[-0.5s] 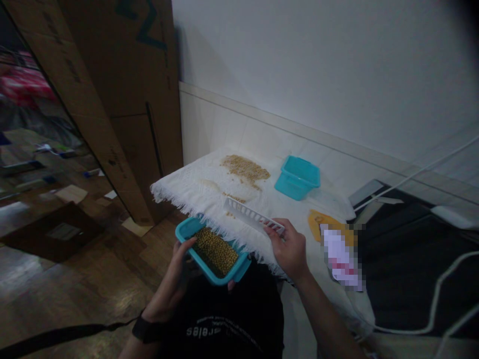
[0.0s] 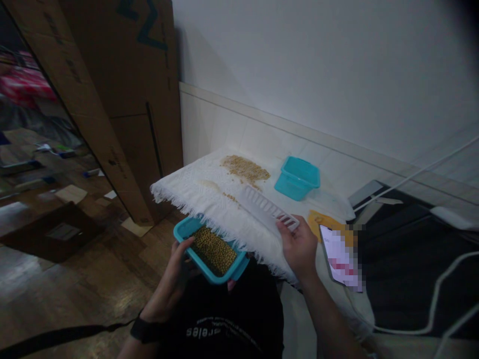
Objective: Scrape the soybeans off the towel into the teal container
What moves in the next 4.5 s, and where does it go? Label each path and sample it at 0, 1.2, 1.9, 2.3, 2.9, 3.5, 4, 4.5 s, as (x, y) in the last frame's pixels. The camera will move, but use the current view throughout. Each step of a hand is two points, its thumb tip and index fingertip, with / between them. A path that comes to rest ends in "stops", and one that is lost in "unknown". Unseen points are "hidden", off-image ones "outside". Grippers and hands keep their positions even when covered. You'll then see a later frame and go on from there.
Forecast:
white slotted plastic scraper: (267, 212) (264, 214) (250, 213) (251, 219) (266, 211) (257, 215) (259, 219) (250, 212)
right hand: (277, 220)/(279, 221) (274, 221)/(276, 222) (261, 221)/(262, 222) (264, 226)/(264, 226) (274, 219)/(276, 219) (269, 223)/(271, 224) (270, 228)/(271, 229) (261, 222)/(261, 223)

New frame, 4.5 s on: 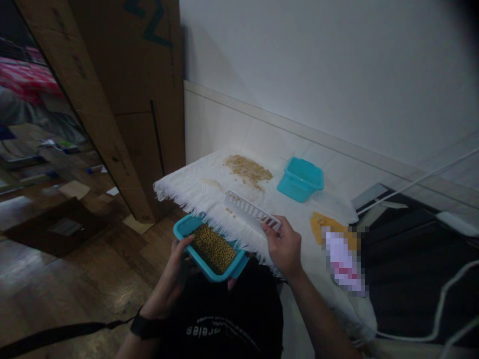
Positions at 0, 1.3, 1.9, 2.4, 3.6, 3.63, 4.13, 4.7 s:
white slotted plastic scraper: (253, 212) (265, 205) (255, 209) (255, 213) (250, 218) (249, 218) (268, 205) (258, 207)
right hand: (264, 222)/(264, 223) (274, 212)/(276, 213) (265, 217)/(267, 217) (267, 222)/(268, 223) (260, 227)/(261, 227) (260, 227)/(260, 228) (275, 213)/(279, 213) (268, 214)/(270, 215)

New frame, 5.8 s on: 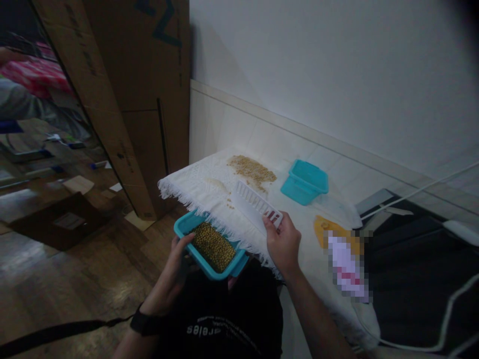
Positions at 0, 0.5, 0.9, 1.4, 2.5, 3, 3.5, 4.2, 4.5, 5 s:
white slotted plastic scraper: (256, 207) (252, 209) (248, 208) (238, 213) (266, 218) (263, 209) (269, 204) (256, 196) (254, 200) (255, 209)
right hand: (265, 216)/(267, 217) (262, 218)/(264, 219) (257, 218)/(258, 218) (251, 224)/(249, 222) (274, 227)/(278, 232) (269, 214)/(273, 221) (274, 209)/(279, 217) (264, 203)/(267, 206) (263, 209)/(266, 213) (262, 218)/(266, 224)

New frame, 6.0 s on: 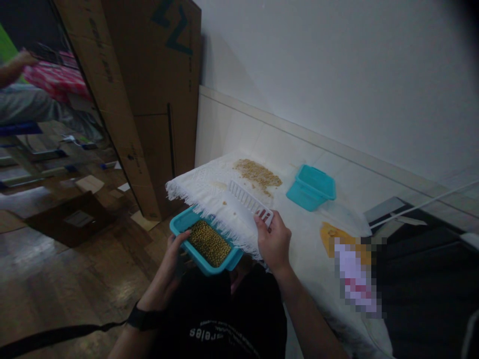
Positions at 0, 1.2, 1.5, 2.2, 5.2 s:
white slotted plastic scraper: (249, 205) (261, 198) (259, 203) (258, 205) (284, 195)
right hand: (257, 216)/(258, 218) (269, 205)/(271, 208) (268, 211)/(270, 214) (266, 214)/(268, 217) (294, 203)/(293, 202)

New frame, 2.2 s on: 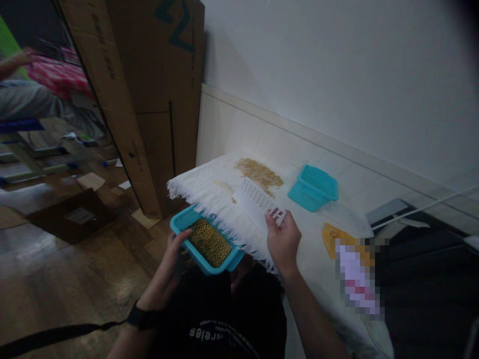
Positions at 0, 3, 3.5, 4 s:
white slotted plastic scraper: (260, 204) (286, 195) (279, 190) (277, 196)
right hand: (268, 214)/(270, 217) (296, 203)/(295, 202) (288, 199)/(288, 199) (289, 203)/(288, 202)

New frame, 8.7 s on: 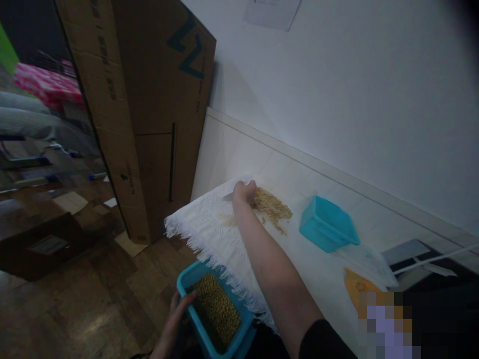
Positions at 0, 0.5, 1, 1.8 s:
white slotted plastic scraper: (237, 191) (246, 196) (242, 196) (263, 211)
right hand: (238, 185)/(240, 179) (249, 192)/(250, 187) (246, 190)/(246, 187) (264, 220)/(266, 224)

